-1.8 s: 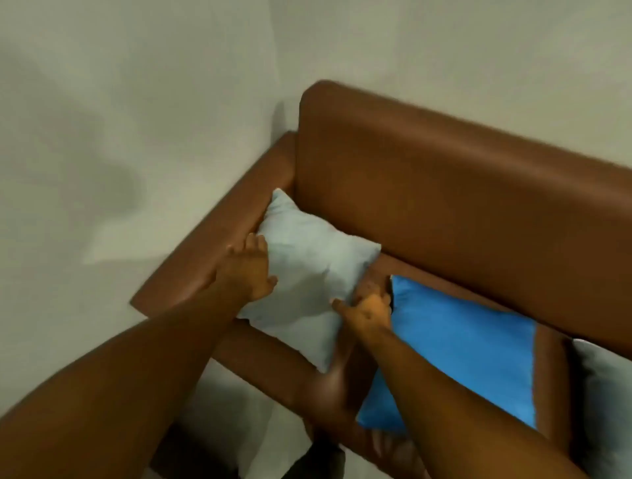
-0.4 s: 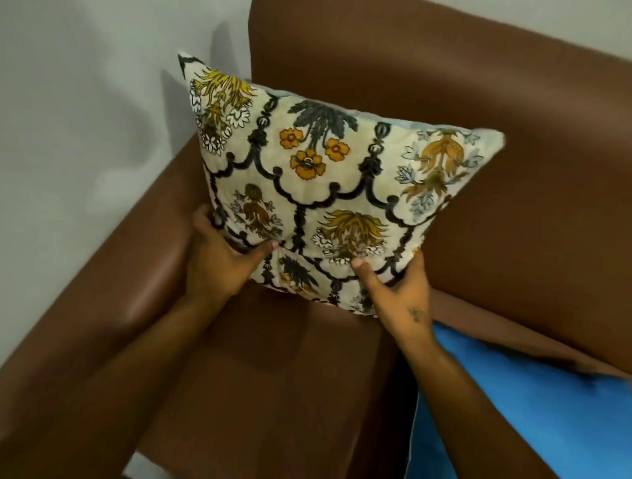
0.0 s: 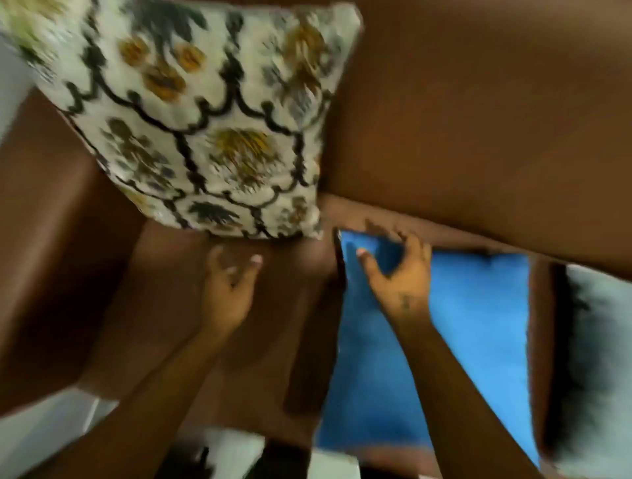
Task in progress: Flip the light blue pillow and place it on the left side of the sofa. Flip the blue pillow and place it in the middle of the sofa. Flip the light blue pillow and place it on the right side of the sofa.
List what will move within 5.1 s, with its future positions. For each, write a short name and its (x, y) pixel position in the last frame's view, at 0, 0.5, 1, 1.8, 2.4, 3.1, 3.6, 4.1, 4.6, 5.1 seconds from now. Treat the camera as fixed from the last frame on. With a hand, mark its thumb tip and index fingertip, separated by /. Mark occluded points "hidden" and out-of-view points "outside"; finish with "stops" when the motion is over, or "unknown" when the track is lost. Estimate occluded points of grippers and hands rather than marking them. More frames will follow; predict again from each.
blue pillow with fan pattern: (436, 346) (457, 352) (481, 215) (457, 209) stops
cream floral pillow with light blue back: (597, 370) (597, 370) (597, 370) (597, 370) outside outside outside outside outside outside
left hand: (260, 259)/(226, 246) (422, 387)/(375, 318) (439, 297)/(405, 202) (542, 416)/(507, 364) outside outside outside/(626, 276) outside outside outside
right hand: (360, 247)/(392, 231) (549, 391)/(533, 376) (524, 301)/(540, 250) outside outside outside outside outside outside outside

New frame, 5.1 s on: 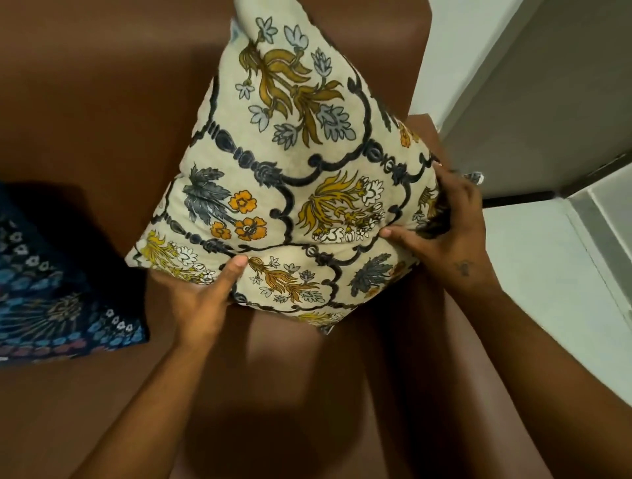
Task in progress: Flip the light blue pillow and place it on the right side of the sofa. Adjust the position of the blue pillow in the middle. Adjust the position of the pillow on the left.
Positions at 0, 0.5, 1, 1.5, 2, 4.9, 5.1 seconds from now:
blue pillow with fan pattern: (44, 286) (44, 286) (44, 286) outside outside outside outside
cream floral pillow with light blue back: (296, 188) (296, 187) (345, 200) stops
left hand: (241, 260)/(168, 252) (232, 256)/(138, 255) (168, 303)/(112, 264) outside outside outside outside
right hand: (385, 232)/(429, 162) (383, 232)/(422, 206) (342, 279)/(372, 237) outside/(11, 272) outside outside outside

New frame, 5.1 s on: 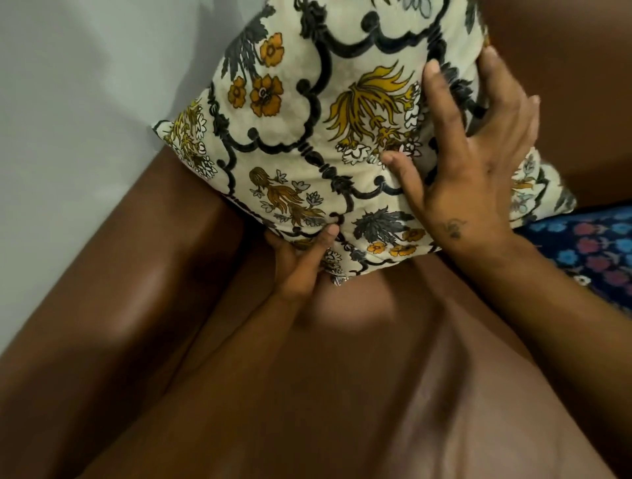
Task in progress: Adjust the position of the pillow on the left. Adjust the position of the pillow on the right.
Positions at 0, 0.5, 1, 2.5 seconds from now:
cream floral pillow with light blue back: (351, 119) (374, 119) (466, 194) hidden
blue pillow with fan pattern: (592, 252) (592, 252) outside (564, 221)
left hand: (343, 227)/(286, 210) (342, 231)/(306, 224) outside/(600, 282) unknown
right hand: (381, 148)/(430, 83) (455, 192)/(523, 99) outside unknown

